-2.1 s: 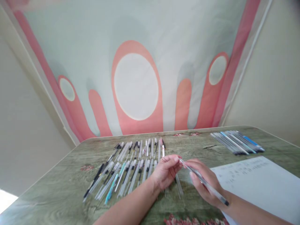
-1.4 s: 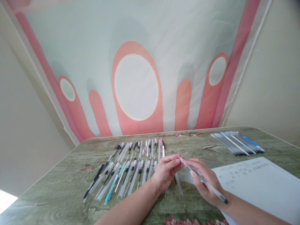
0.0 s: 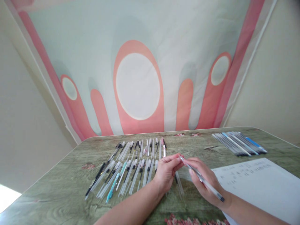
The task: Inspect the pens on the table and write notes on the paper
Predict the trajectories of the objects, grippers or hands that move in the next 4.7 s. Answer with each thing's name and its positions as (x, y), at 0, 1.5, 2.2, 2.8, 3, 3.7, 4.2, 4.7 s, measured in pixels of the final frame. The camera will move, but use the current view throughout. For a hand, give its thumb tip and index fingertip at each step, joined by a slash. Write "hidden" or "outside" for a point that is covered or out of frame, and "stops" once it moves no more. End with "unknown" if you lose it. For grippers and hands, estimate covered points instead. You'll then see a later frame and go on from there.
clear pen with black end: (202, 179) (184, 159) (189, 153) (188, 163) (190, 163) (188, 173) stops
translucent pen cap: hidden (176, 156) (178, 153) (177, 156) (169, 150) (171, 153) (173, 153) (174, 153)
left hand: (180, 159)/(180, 156) (161, 149)/(167, 154) (164, 149)/(166, 149) (178, 157)/(176, 151) (170, 151)/(169, 146) (170, 151)/(170, 148) (170, 152)/(172, 148) (177, 157)/(173, 148)
right hand: (193, 173)/(185, 162) (179, 164)/(176, 154) (182, 154)/(180, 147) (182, 163)/(178, 154) (184, 164)/(178, 153) (183, 169)/(176, 162) (182, 169)/(175, 165) (182, 169)/(174, 165)

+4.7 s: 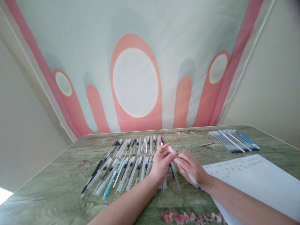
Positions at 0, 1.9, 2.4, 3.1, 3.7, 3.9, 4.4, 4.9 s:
clear pen with black end: (185, 169) (201, 139) (213, 137) (215, 139) (216, 141) stops
clear pen barrel: (176, 176) (176, 176) (176, 176) (176, 176) (176, 176) (177, 173) (178, 167) (175, 161)
translucent pen cap: (171, 150) (194, 133) (209, 133) hidden hidden hidden hidden hidden
left hand: (175, 154)/(170, 145) (166, 145)/(165, 149) (166, 146)/(164, 150) (164, 146)/(165, 144) (165, 150)/(165, 146) (166, 151)/(166, 147) (167, 150)/(166, 147) (173, 150)/(175, 153)
right hand: (179, 165)/(172, 162) (206, 144)/(207, 146) (218, 143)/(219, 145) (204, 143)/(207, 143) (176, 170)/(174, 165) (177, 171)/(175, 164) (179, 168)/(178, 163) (179, 161)/(181, 162)

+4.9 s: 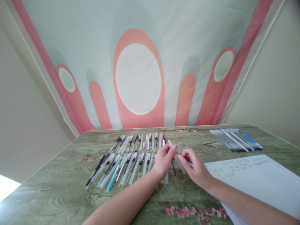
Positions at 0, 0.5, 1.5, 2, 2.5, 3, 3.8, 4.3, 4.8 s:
clear pen barrel: (177, 157) (161, 146) (159, 144) (155, 144) (151, 141) (151, 141) (154, 141) (159, 140) (160, 141)
thin black ink refill: (175, 172) (175, 172) (180, 168) (178, 156) (178, 157) (177, 147) (165, 139) (161, 140) hidden
left hand: (175, 147)/(177, 149) (156, 140)/(160, 140) (157, 141)/(158, 142) (153, 141)/(154, 142) (151, 139)/(151, 139) (151, 139)/(153, 139) (156, 139)/(158, 140) stops
right hand: (181, 158)/(183, 158) (175, 173)/(180, 173) (182, 167)/(184, 172) (179, 159)/(180, 163) (180, 159)/(179, 160) (181, 149)/(179, 150) (180, 144)/(178, 138) (177, 151)/(173, 139) (176, 150)/(173, 145)

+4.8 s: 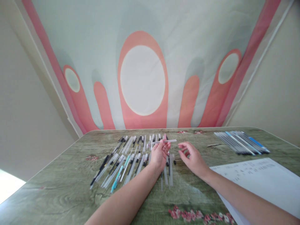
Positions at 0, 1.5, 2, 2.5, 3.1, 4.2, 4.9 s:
small black pen end plug: (175, 162) (180, 148) (181, 144) stops

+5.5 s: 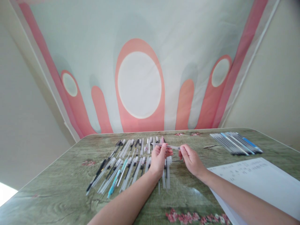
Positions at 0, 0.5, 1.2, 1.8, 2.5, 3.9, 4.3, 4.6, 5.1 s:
clear pen barrel: (167, 146) (168, 146) (168, 146) (168, 146) (169, 146) (231, 155) (237, 161) stops
small black pen end plug: hidden hidden hidden hidden hidden (248, 152) (255, 157) stops
left hand: (165, 145)/(167, 146) (165, 144)/(167, 145) (167, 145)/(168, 145) (166, 145)/(168, 145) (167, 146)/(168, 145) (221, 210)/(218, 185) (219, 208)/(217, 185) unknown
right hand: (182, 149)/(181, 155) (183, 149)/(181, 150) (184, 147)/(182, 153) (184, 148)/(181, 153) (182, 145)/(183, 154) (217, 158)/(218, 159) (221, 163)/(225, 167) (222, 164)/(225, 167) (222, 165)/(225, 167)

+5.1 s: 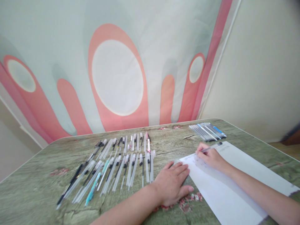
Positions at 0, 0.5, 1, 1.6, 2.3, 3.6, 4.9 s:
clear pen barrel: (209, 148) (209, 148) (209, 148) (178, 149) (178, 152) (179, 151) (179, 154)
small black pen end plug: (220, 144) (220, 143) (223, 148) (187, 154) (185, 160) (186, 160) (190, 167)
translucent pen cap: (154, 154) (154, 154) (154, 154) hidden hidden (169, 150) (163, 144)
right hand: (198, 153)/(200, 154) (198, 153)/(199, 155) (197, 150)/(198, 150) (172, 146)/(169, 145) (172, 148)/(169, 145) (173, 148)/(170, 144) (174, 152)/(168, 146)

